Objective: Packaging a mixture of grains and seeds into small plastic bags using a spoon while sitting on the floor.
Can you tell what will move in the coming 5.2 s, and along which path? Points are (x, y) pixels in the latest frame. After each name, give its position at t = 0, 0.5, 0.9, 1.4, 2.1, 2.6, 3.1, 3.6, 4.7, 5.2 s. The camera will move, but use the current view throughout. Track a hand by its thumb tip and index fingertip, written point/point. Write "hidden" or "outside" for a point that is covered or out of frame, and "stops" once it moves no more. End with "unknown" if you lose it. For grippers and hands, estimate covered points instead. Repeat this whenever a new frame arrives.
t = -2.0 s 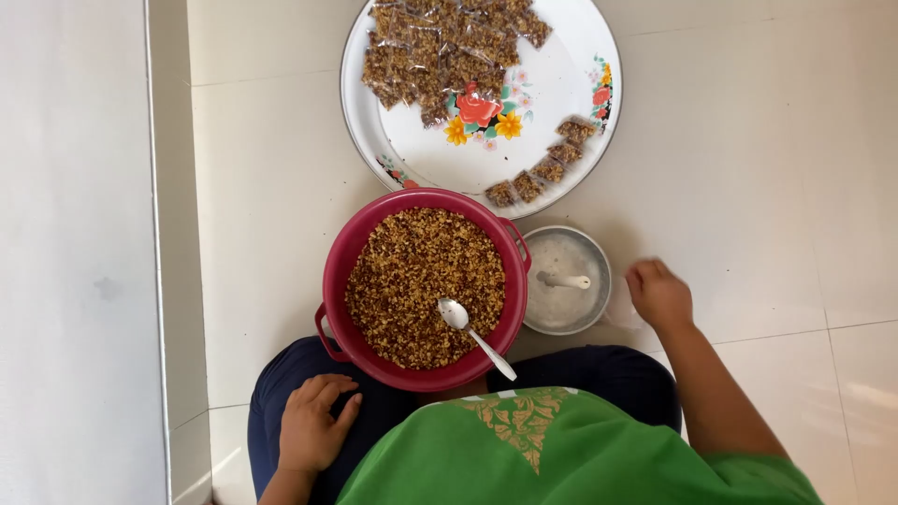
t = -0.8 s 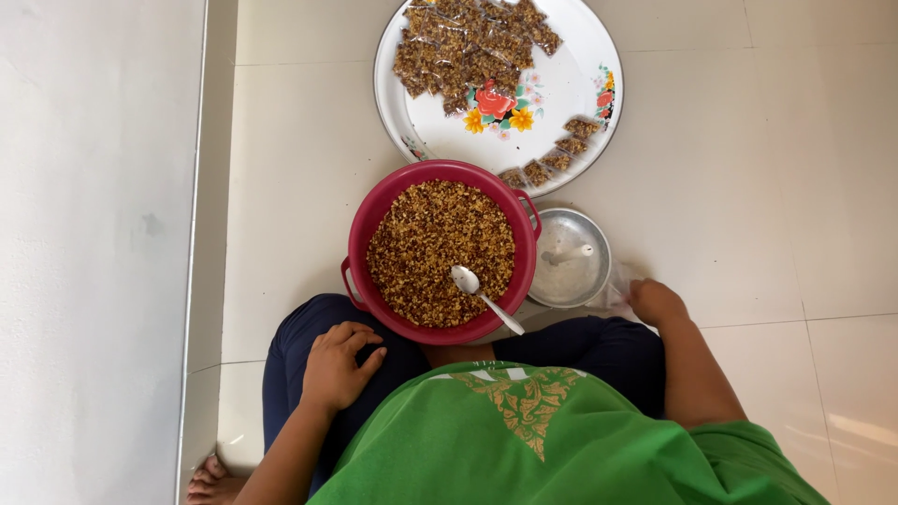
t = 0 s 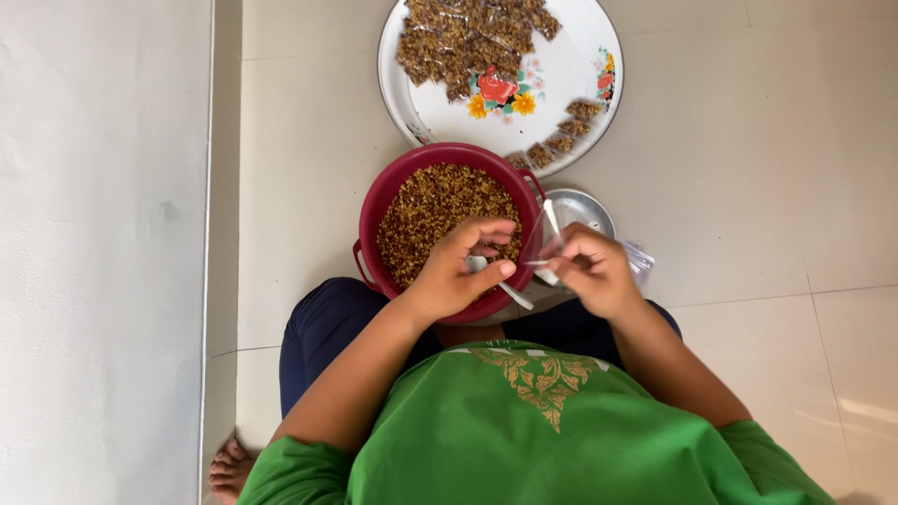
small clear plastic bag: (544, 241) (502, 272) (484, 277) (489, 291) (482, 288) (468, 308) (464, 324) (485, 298) (471, 275) (468, 272)
left hand: (512, 265)/(510, 226) (493, 277)/(492, 270) (481, 277)/(480, 272) (489, 282)/(489, 281) (480, 268)/(480, 272) (489, 272)/(485, 283) (494, 288)/(498, 294) (484, 330)/(493, 284) (478, 290)/(481, 254) (483, 289)/(478, 254)
right hand: (545, 262)/(564, 271) (510, 282)/(525, 289) (502, 286)/(512, 256) (494, 279)/(495, 281) (495, 283)/(496, 281) (491, 316)/(489, 310) (495, 329)/(481, 325) (486, 315)/(477, 309) (486, 296)/(474, 276) (490, 292)/(480, 270)

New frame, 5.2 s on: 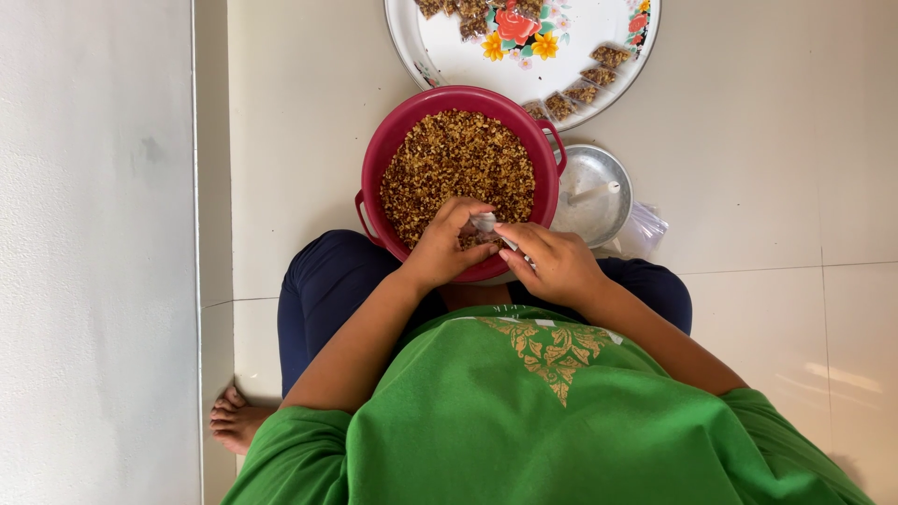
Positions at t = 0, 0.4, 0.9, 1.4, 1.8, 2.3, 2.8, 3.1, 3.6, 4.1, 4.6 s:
metal spoon: (508, 243) (508, 243) (508, 242) (505, 218) (490, 198) (481, 192) (530, 195) (548, 195) (547, 197) (544, 195) (540, 199)
small clear plastic bag: (481, 229) (480, 229) (468, 223) (461, 221) (448, 217) (428, 215) (441, 218) (453, 224) stops
left hand: (496, 248)/(493, 210) (495, 245)/(488, 209) (484, 235)/(473, 202) (482, 235)/(468, 202) (470, 233)/(454, 200) (452, 227)/(434, 194) (460, 233)/(444, 196) (469, 241)/(456, 202) (477, 247)/(465, 206) stops
right hand: (505, 251)/(496, 228) (501, 252)/(491, 225) (520, 249)/(526, 231) (513, 223)/(508, 206) (519, 190)/(517, 178) (515, 180)/(504, 182) (579, 177)/(573, 179) (608, 170)/(605, 172) (597, 167)/(593, 167) (595, 165)/(590, 165) (588, 168)/(585, 167)

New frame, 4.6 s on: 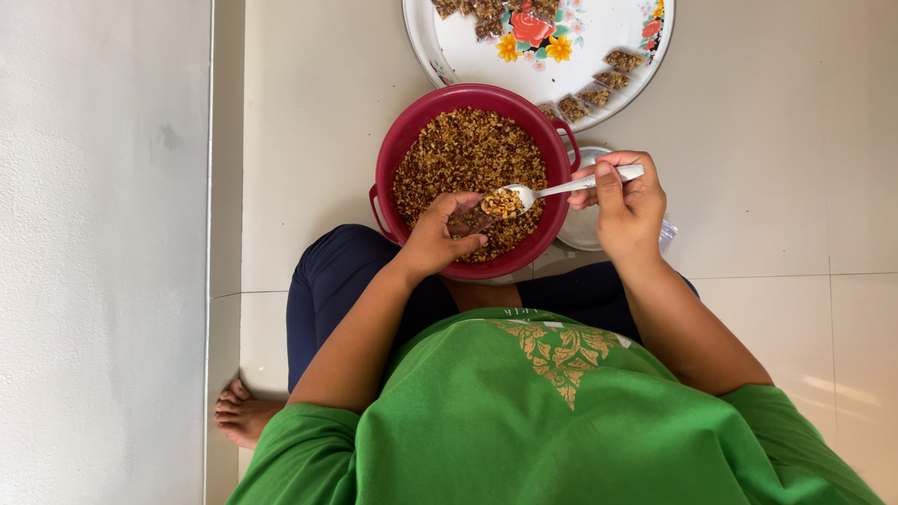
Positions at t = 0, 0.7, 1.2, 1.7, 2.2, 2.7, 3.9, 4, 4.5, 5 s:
metal spoon: (564, 188) (561, 189) (558, 188) (528, 194) (551, 168) (511, 217) (601, 133) (602, 133) (597, 130) (592, 126)
small clear plastic bag: (471, 220) (471, 220) (473, 218) (474, 215) (472, 206) (470, 197) (497, 215) stops
left hand: (486, 238)/(479, 197) (483, 237)/(475, 198) (485, 239)/(477, 197) (479, 241)/(475, 193) (472, 228)/(462, 203) (468, 219)/(467, 196) (484, 237)/(491, 213) stops
right hand: (607, 163)/(603, 162) (598, 163)/(595, 161) (595, 166)/(592, 163) (543, 188)/(535, 184) (595, 163)/(583, 164) (537, 203)/(528, 206) (647, 89)/(645, 98) (649, 87)/(645, 96) (637, 82)/(634, 88) (630, 78)/(629, 82)

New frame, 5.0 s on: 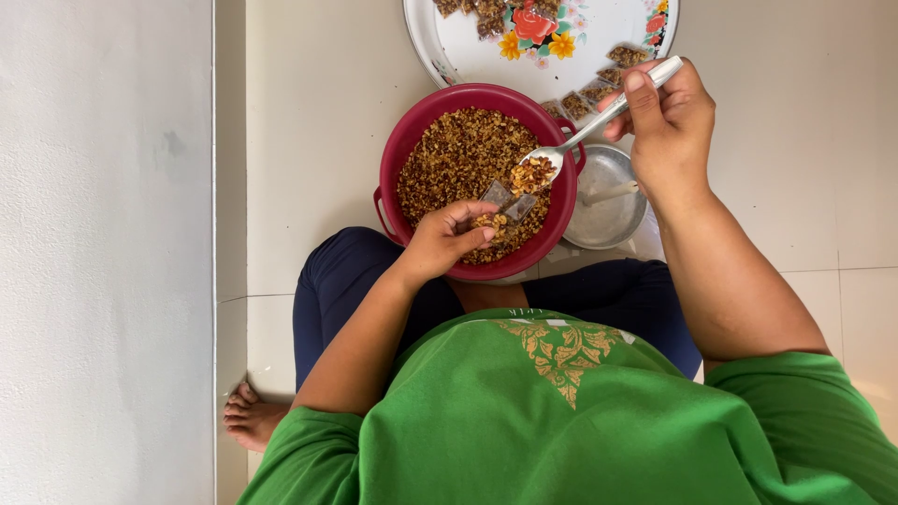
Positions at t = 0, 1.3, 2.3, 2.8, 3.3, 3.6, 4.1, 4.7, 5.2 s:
metal spoon: (596, 122) (588, 121) (579, 145) (547, 180) (518, 219) (530, 215) (605, 143) (599, 132) (595, 130)
small clear plastic bag: (501, 212) (501, 208) (480, 204) (476, 202) (471, 198) (471, 199) (488, 211) (495, 214) (496, 214)
left hand: (491, 235)/(497, 210) (492, 237)/(494, 207) (484, 223)/(482, 198) (478, 217)/(476, 195) (472, 212)/(471, 188) (471, 215)/(470, 194) (488, 232)/(490, 210) (493, 235)/(498, 210) (494, 234)/(500, 211)
right hand: (634, 73)/(633, 77) (626, 77)/(622, 82) (632, 136)/(621, 141) (579, 182)/(569, 179) (542, 207)/(532, 209) (563, 199)/(556, 199) (661, 115)/(657, 115) (647, 90)/(646, 91) (641, 84)/(638, 82)

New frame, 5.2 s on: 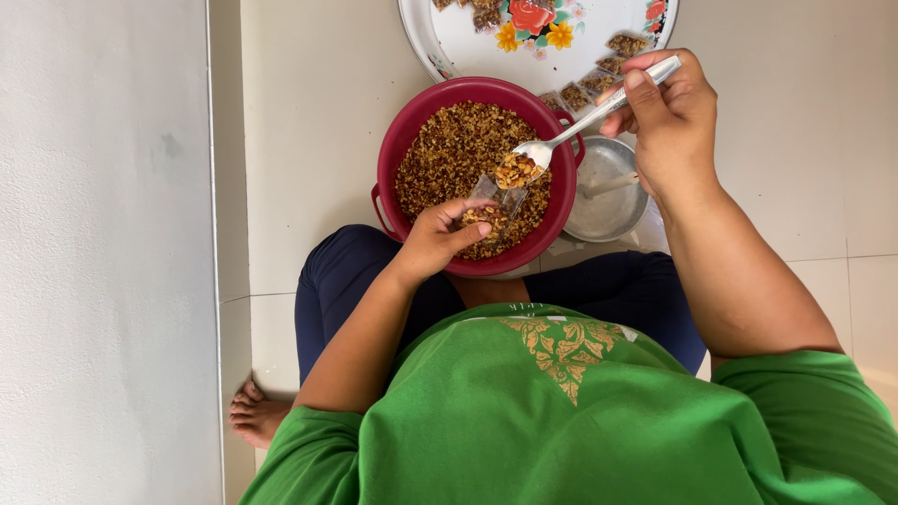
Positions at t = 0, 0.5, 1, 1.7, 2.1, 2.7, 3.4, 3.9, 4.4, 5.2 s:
metal spoon: (588, 119) (586, 116) (585, 115) (574, 118) (553, 140) (594, 144) (523, 226) stops
left hand: (489, 228)/(495, 204) (490, 228)/(496, 205) (490, 230)/(493, 204) (492, 232)/(497, 207) (496, 236)/(498, 202) (479, 220)/(481, 192) (492, 217)/(489, 188) (496, 220)/(495, 196) (495, 229)/(490, 215) (498, 197)/(499, 182)
right hand: (635, 71)/(632, 69) (628, 70)/(626, 66) (626, 67)/(624, 64) (616, 76)/(613, 71) (589, 126)/(585, 121) (668, 129)/(662, 125) (507, 229)/(507, 226) (510, 235)/(523, 194) (507, 203)/(510, 207) (509, 192)/(517, 195)

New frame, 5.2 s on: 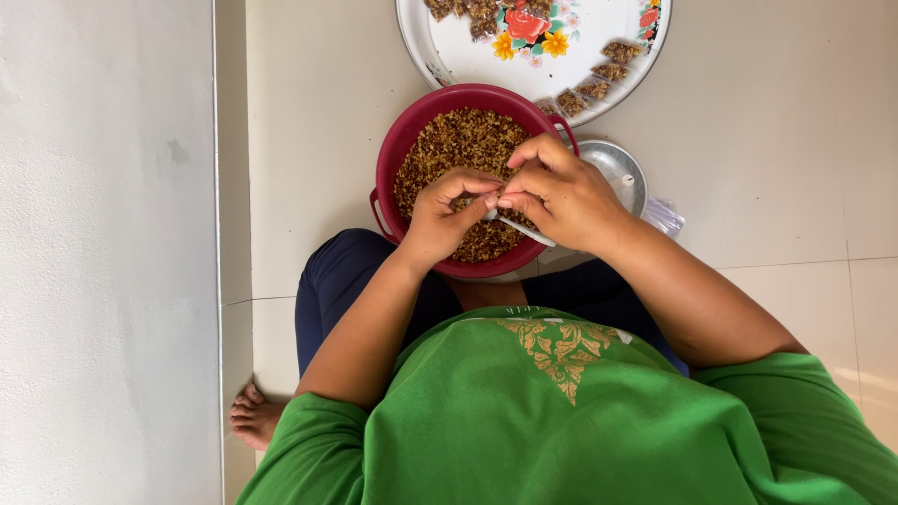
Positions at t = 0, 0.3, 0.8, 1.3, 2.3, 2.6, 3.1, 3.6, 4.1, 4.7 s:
small clear plastic bag: (492, 198) (497, 193) (503, 195) (506, 194) (503, 187) (506, 194) (502, 196) (503, 207) (513, 209) (512, 212)
left hand: (496, 199)/(497, 184) (508, 212)/(504, 162) (502, 186)/(502, 173) (497, 184)/(503, 164) (492, 184)/(491, 179) (503, 196)/(499, 181) (505, 214)/(504, 198) (501, 197)/(504, 186) (504, 199)/(505, 193) (501, 204)/(504, 199)
right hand: (506, 194)/(514, 196) (507, 190)/(510, 188) (503, 185)/(508, 182) (511, 179)/(522, 187) (500, 202)/(517, 207) (509, 184)/(508, 177) (511, 183)/(512, 183) (504, 201)/(504, 191) (503, 222)/(511, 197) (500, 228)/(505, 216)

